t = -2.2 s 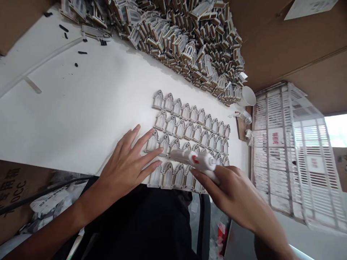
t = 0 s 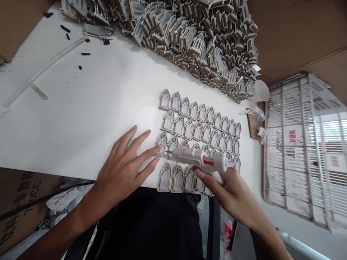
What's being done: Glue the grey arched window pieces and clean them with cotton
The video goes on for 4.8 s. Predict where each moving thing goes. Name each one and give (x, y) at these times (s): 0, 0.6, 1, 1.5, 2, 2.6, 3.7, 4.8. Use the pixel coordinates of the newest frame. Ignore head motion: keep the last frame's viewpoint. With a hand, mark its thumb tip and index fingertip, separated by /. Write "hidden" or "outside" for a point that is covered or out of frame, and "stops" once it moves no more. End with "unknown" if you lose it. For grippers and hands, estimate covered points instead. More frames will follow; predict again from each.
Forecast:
white hot glue gun: (204, 160) (195, 160) (192, 159) (239, 168) (299, 174) (269, 152) (283, 150) (274, 152)
left hand: (152, 160)/(160, 147) (152, 160)/(160, 148) (152, 159)/(160, 148) (153, 160)/(161, 149) (199, 145)/(191, 133) (250, 159)/(242, 143) (238, 154)/(235, 144) (234, 152)/(234, 144)
right hand: (196, 170)/(206, 188) (188, 170)/(212, 188) (190, 172)/(216, 189) (227, 181)/(240, 200) (286, 176)/(265, 176) (266, 157)/(259, 169) (280, 157)/(274, 169) (275, 160)/(266, 166)

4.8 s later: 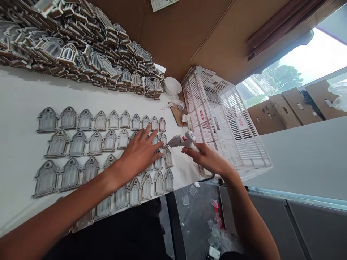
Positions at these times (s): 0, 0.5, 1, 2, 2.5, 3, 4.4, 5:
white hot glue gun: (183, 141) (186, 138) (177, 137) (177, 133) (177, 141) (175, 141) (165, 139) (158, 136)
left hand: (161, 152)/(162, 144) (161, 152)/(161, 145) (154, 154)/(154, 142) (152, 152)/(153, 143) (152, 150)/(154, 143) (151, 151)/(153, 143) (144, 156)/(146, 145) (143, 155)/(146, 145)
right hand: (183, 148)/(185, 154) (185, 147)/(193, 156) (174, 143)/(176, 152) (175, 142)/(181, 150) (176, 149)/(177, 156) (174, 149)/(183, 157) (164, 146)/(175, 154) (162, 141)/(170, 147)

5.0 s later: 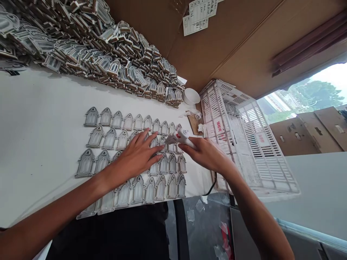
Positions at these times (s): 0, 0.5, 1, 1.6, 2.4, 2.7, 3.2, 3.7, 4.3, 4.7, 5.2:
white hot glue gun: (178, 139) (181, 144) (185, 148) (180, 147) (175, 142) (174, 142) (172, 140) (182, 138) (176, 149) (175, 149) (169, 147)
left hand: (161, 155)/(163, 147) (159, 153)/(163, 147) (159, 153)/(163, 147) (159, 153)/(163, 147) (150, 158)/(152, 147) (151, 158)/(153, 147) (151, 158)/(152, 147) (147, 154)/(152, 148) stops

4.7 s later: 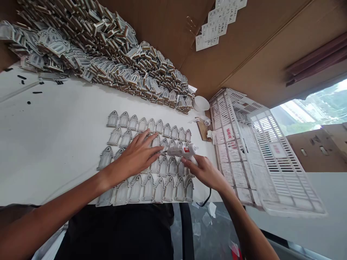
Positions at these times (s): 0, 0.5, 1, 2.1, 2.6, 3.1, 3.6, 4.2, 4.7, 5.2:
white hot glue gun: (184, 151) (179, 149) (183, 141) (172, 137) (176, 145) (174, 145) (176, 138) (165, 139) (160, 138) (169, 142)
left hand: (159, 154)/(163, 148) (160, 154)/(162, 148) (153, 155)/(156, 145) (152, 152)/(155, 144) (151, 151)/(155, 144) (151, 152)/(155, 144) (149, 151)/(153, 144) (140, 148)/(145, 143) stops
right hand: (181, 158)/(193, 169) (181, 157)/(191, 165) (180, 149)/(192, 160) (173, 143)/(182, 151) (172, 153)/(180, 163) (171, 152)/(183, 163) (173, 146)/(185, 156) (164, 145)/(172, 156) (162, 142)/(168, 150) (166, 149)/(171, 157)

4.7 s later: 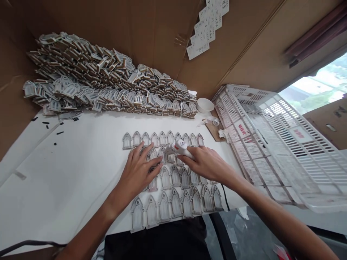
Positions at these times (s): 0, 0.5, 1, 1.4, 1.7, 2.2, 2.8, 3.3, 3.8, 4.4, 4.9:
white hot glue gun: (176, 150) (186, 152) (181, 156) (180, 155) (173, 156) (182, 150) (171, 150) (169, 151) (178, 149) (173, 159) (170, 159)
left hand: (159, 165)/(161, 158) (159, 165)/(161, 158) (160, 166)/(161, 158) (160, 166)/(161, 158) (160, 166)/(161, 159) (156, 168)/(156, 159) (151, 168)/(153, 160) stops
right hand: (179, 155)/(187, 161) (186, 161)/(192, 167) (182, 164)/(190, 173) (181, 163)/(190, 172) (178, 165)/(186, 167) (184, 158)/(198, 167) (171, 158)/(184, 167) (170, 158)/(180, 164) (176, 159)/(190, 166) (172, 167)/(188, 175) (170, 168)/(183, 174)

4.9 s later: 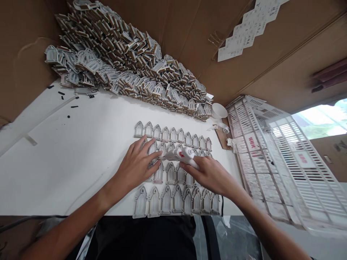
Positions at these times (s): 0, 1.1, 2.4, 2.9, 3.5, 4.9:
white hot glue gun: (181, 155) (173, 146) (185, 150) (225, 132) (176, 141) (174, 150)
left hand: (158, 160)/(160, 153) (149, 161)/(152, 154) (147, 160)/(152, 153) (148, 160)/(153, 154) (147, 160)/(152, 150) (149, 161)/(153, 151)
right hand: (180, 163)/(190, 172) (171, 154)/(183, 166) (180, 158)/(198, 170) (213, 146)/(217, 161) (176, 147)/(191, 159) (173, 157)/(188, 169)

